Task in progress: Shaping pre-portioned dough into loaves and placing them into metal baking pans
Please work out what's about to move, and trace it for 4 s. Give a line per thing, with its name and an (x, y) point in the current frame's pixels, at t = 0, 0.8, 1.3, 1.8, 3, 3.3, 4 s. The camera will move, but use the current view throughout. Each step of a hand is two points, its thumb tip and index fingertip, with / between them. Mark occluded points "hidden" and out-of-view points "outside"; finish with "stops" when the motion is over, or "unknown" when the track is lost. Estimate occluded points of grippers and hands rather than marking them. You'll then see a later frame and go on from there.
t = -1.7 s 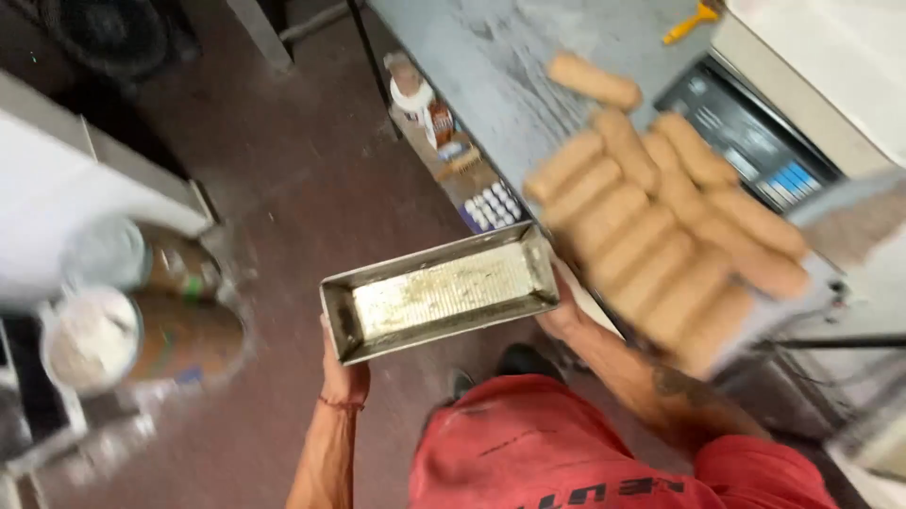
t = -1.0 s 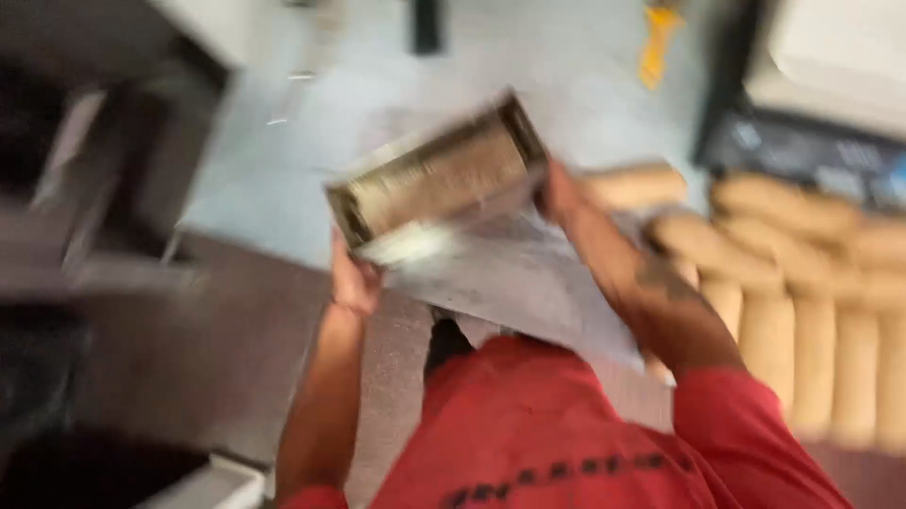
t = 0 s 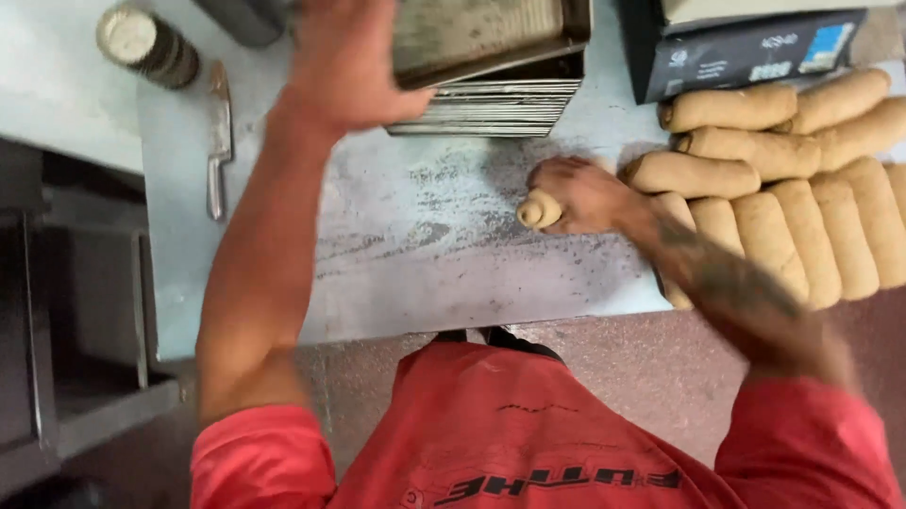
metal loaf pan: (481, 35) (352, 219) (352, 219) (352, 219) (352, 219) (352, 219) (344, 222)
rolled dough log: (552, 205) (531, 268) (541, 272) (545, 269) (514, 270) (366, 231) (334, 226)
left hand: (427, 89)/outside (544, 297)/(526, 245) (501, 293)/(504, 255) (553, 291)/(545, 246) (491, 289)/(461, 267) (353, 261)/(329, 240) (278, 249)/(286, 243)
right hand: (542, 233)/(536, 202) (534, 270)/(527, 238) (583, 256)/(574, 250) (558, 272)/(542, 239) (551, 273)/(561, 240) (399, 219)/(394, 195) (353, 255)/(342, 217)

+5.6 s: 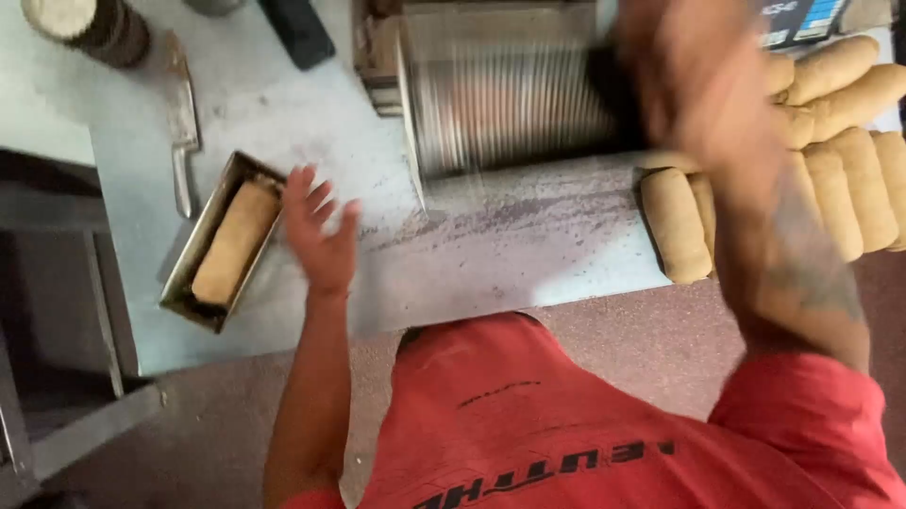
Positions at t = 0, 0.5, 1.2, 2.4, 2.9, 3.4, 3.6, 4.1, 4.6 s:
stack of nested metal loaf pans: (385, 59) (490, 26) (532, 26) stops
dark metal loaf pan: hidden (545, 216) (463, 169) (420, 140) (420, 140) (420, 140) (420, 140) (420, 140) (421, 131)
rolled dough log: (690, 144) (690, 144) (748, 111) (546, 228) (553, 249) (546, 249) (546, 252) (422, 135) (421, 138)
left hand: (357, 202)/(302, 169) (479, 75)/(405, 31) (473, 219)/(458, 145) (545, 222)/(544, 212) (542, 269)/(561, 244) (508, 263)/(476, 236) (505, 261)/(479, 247) (388, 153)/(372, 139) (385, 140)/(361, 136)

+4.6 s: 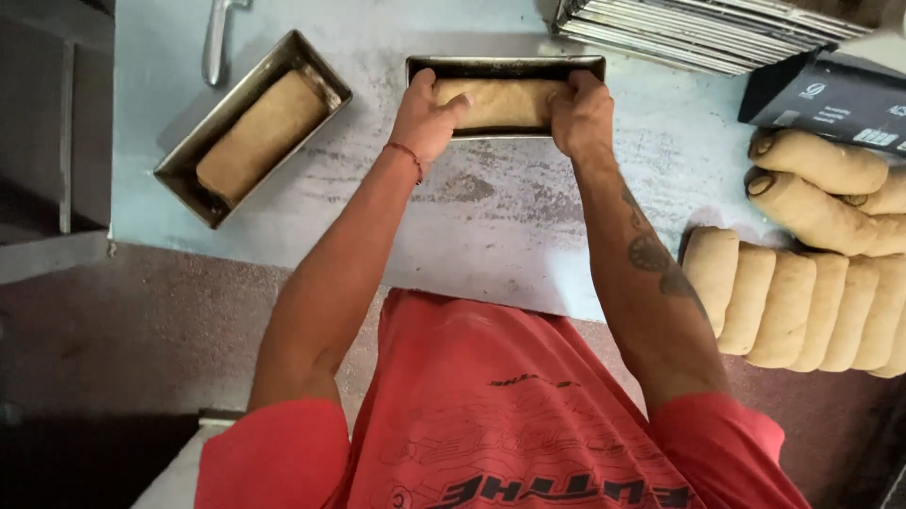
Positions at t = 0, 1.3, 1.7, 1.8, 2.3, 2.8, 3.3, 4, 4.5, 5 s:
dark metal loaf pan: (505, 96) (309, 176) (317, 165) (318, 158) (324, 174) stops
metal loaf pan: hidden outside (716, 32) (638, 142) (611, 163) stops
rolled dough log: (501, 103) (329, 173) (331, 162) (332, 157) (337, 182) stops
rolled dough log: (708, 279) (708, 279) (708, 279) (708, 279) (711, 294) (604, 277) (514, 278) (538, 281) (546, 252) (520, 271)
left hand: (469, 94)/(438, 75) (335, 215)/(270, 154) (335, 205)/(271, 144) (337, 205)/(275, 143) (512, 274)/(511, 241) (579, 334)/(585, 251) (511, 341)/(534, 273) (503, 318)/(542, 263) (528, 255)/(538, 231) (497, 297)/(478, 248)
right hand: (563, 101)/(565, 104) outside (799, 101)/(791, 62) (742, 140)/(735, 105) (740, 228)/(742, 228) (650, 262)/(662, 248) (519, 312)/(525, 281) (545, 319)/(559, 265) (579, 263)/(582, 239) (563, 304)/(581, 276)

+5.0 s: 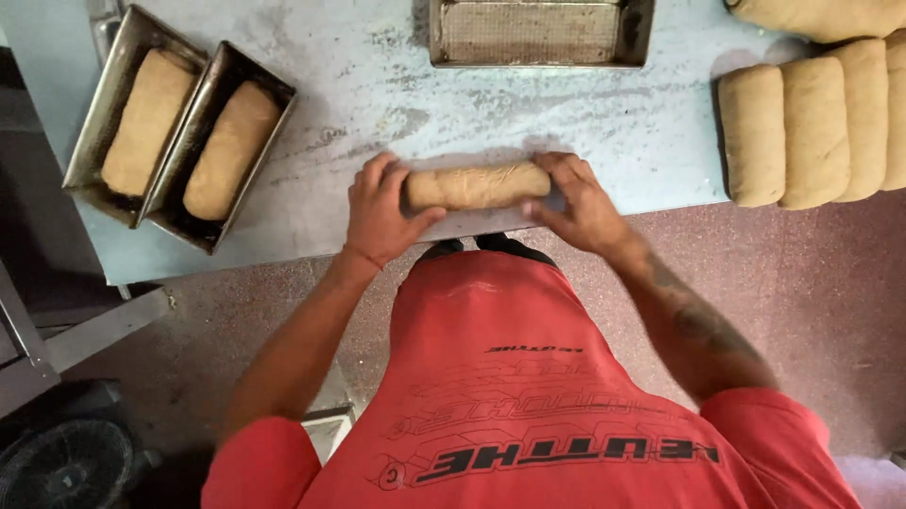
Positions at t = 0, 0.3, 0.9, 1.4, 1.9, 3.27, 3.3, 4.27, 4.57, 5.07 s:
metal loaf pan: (539, 31) (539, 31) (539, 31) (546, 1) (542, 27) (216, 210) (233, 205) stops
rolled dough log: (477, 187) (484, 190) (536, 26) (543, 16) (537, 34) (217, 221) (208, 227) stops
rolled dough log: (752, 134) (752, 134) (752, 134) (752, 134) (752, 134) (752, 134) (752, 134) (608, 124) (586, 164) (587, 133)
left hand: (452, 220)/(419, 176) (464, 206)/(434, 157) (501, 29)/outside outside (435, 89)/(404, 33) (131, 160)/(125, 126) (192, 196)/(210, 156) (574, 162)/(595, 99) (570, 216)/(602, 165) outside
right hand: (527, 205)/(536, 168) (524, 211)/(549, 181) (607, 18)/outside (538, 62)/(538, 15) outside/(651, 0) (592, 68)/(609, 42) (651, 56)/(684, 34) (662, 110)/(683, 80) (637, 200)/(630, 151) (604, 151)/(613, 86)

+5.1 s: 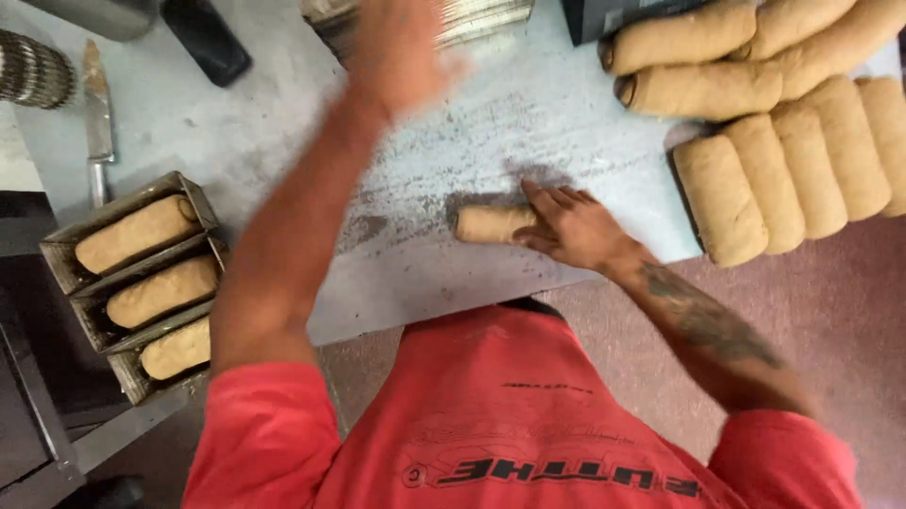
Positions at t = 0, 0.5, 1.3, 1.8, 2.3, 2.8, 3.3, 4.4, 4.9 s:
metal loaf pan: hidden hidden (360, 209) (360, 209) (360, 209) (360, 209) (360, 209) (229, 147) (267, 142)
rolled dough log: (512, 223) (570, 203) (578, 239) (592, 169) (584, 203) (551, 212) (376, 204) (237, 149) (270, 143)
right hand: (520, 242)/(519, 189) (565, 232)/(553, 192) (589, 290)/(582, 252) (629, 154)/(621, 144) (617, 231)/(627, 183) (578, 213)/(607, 178) (397, 201)/(396, 164) unknown

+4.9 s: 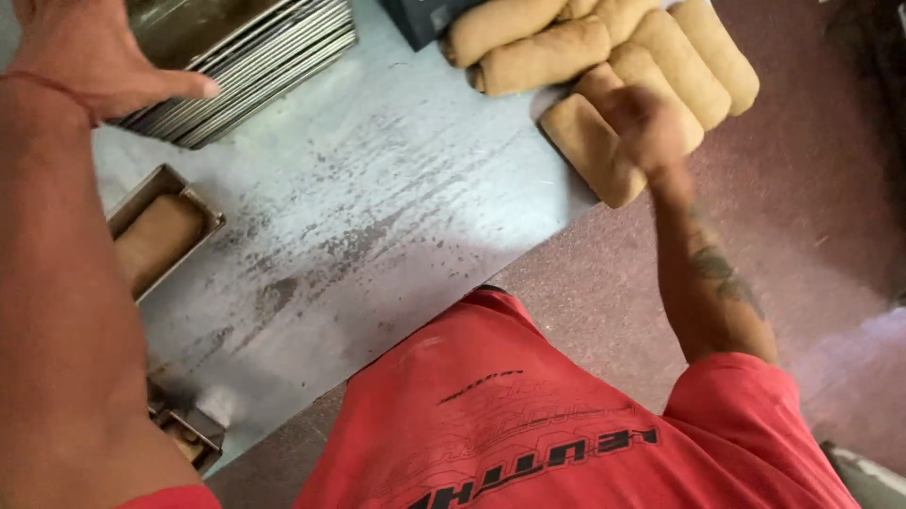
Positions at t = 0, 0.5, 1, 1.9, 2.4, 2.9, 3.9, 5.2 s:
rolled dough log: (592, 148) (584, 173) (503, 204) (481, 195) (494, 236) (495, 241) (316, 179) (249, 269)
right hand: (620, 100)/(613, 107) (524, 169)/(549, 154) (528, 205)/(534, 152) (490, 163)/(482, 155) (520, 280)/(502, 243) (531, 237)/(549, 204) (373, 142)/(356, 139) (523, 70)/(537, 27)

